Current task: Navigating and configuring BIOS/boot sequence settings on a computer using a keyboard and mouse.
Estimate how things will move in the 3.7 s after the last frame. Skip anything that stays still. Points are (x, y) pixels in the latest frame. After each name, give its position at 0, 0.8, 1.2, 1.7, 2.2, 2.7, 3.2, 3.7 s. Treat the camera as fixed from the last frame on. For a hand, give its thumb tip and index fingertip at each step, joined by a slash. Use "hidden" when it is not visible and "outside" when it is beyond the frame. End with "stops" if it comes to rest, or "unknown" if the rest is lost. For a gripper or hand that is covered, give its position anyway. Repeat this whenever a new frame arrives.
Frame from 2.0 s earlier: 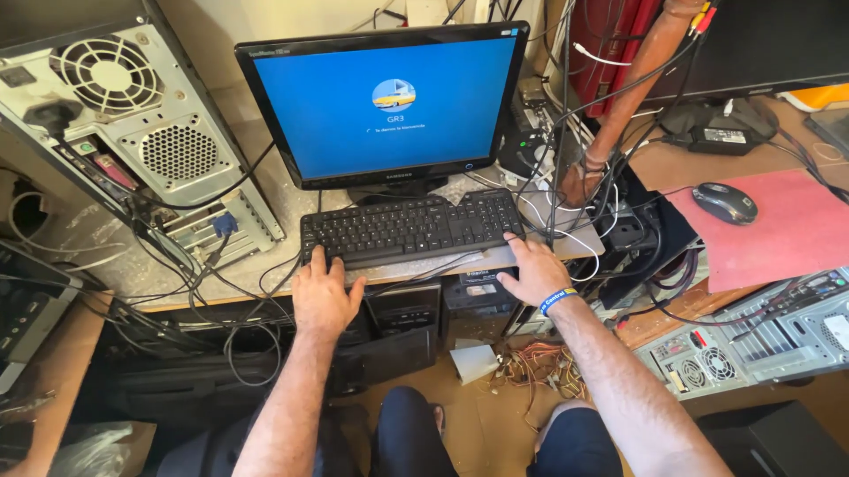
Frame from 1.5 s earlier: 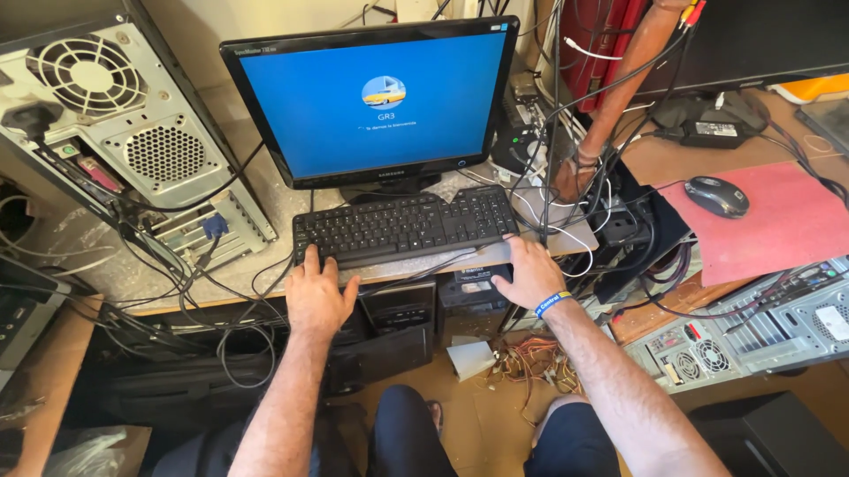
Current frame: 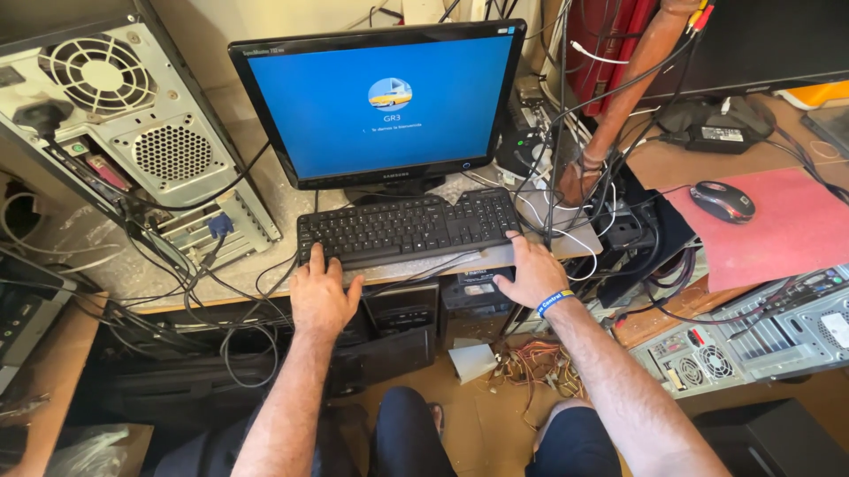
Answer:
left hand: (360, 280)/(334, 262) (361, 281)/(335, 262) (361, 280)/(335, 262) (361, 280)/(335, 261) (329, 259)/(299, 239) (325, 240)/(299, 228) (332, 228)/(295, 225) (338, 220)/(295, 223)
right hand: (496, 280)/(510, 234) (496, 280)/(510, 230) (496, 282)/(508, 230) (495, 282)/(509, 233) (673, 210)/(671, 201) (691, 203)/(697, 177) (702, 211)/(705, 182) (701, 207)/(707, 180)

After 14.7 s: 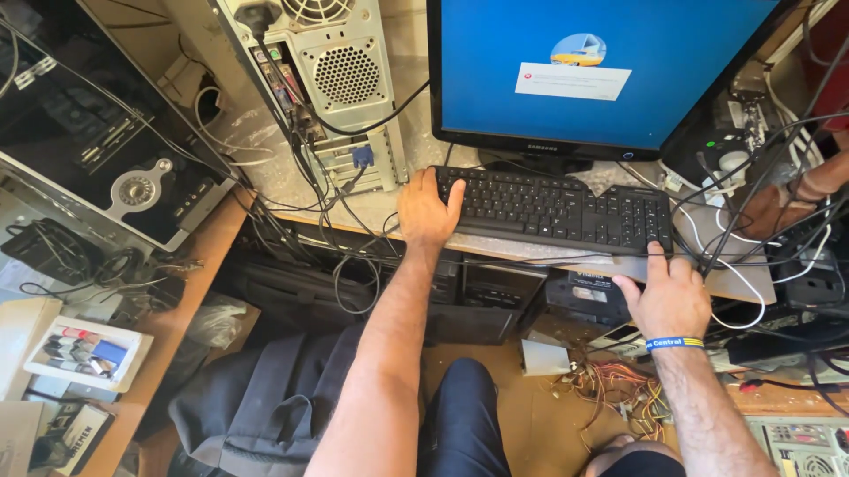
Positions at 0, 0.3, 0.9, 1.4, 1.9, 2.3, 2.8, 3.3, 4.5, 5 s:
right hand: (616, 279)/(657, 246) (616, 281)/(653, 247) (620, 287)/(653, 251) outside outside outside outside outside outside (837, 288)/outside

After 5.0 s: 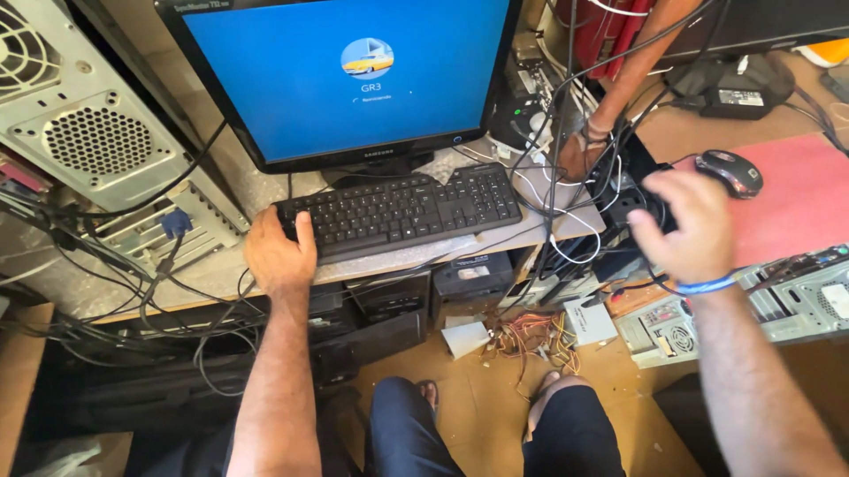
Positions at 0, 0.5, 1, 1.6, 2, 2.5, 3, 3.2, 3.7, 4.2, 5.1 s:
left hand: (302, 212)/(272, 206) (303, 213)/(274, 207) (304, 213)/(275, 208) (314, 234)/(270, 217) (323, 250)/(275, 229) (319, 227)/(280, 209) (325, 222)/(278, 201) (332, 226)/(286, 206) (343, 235)/(304, 204) (352, 234)/(311, 203) (348, 238)/(313, 201)
right hand: (635, 209)/(647, 184) (719, 159)/(734, 134) (708, 183)/(716, 148) (709, 177)/(729, 140) (733, 160)/(751, 134) (499, 273)/(503, 251) (488, 260)/(503, 215) (485, 256)/(502, 215) stops

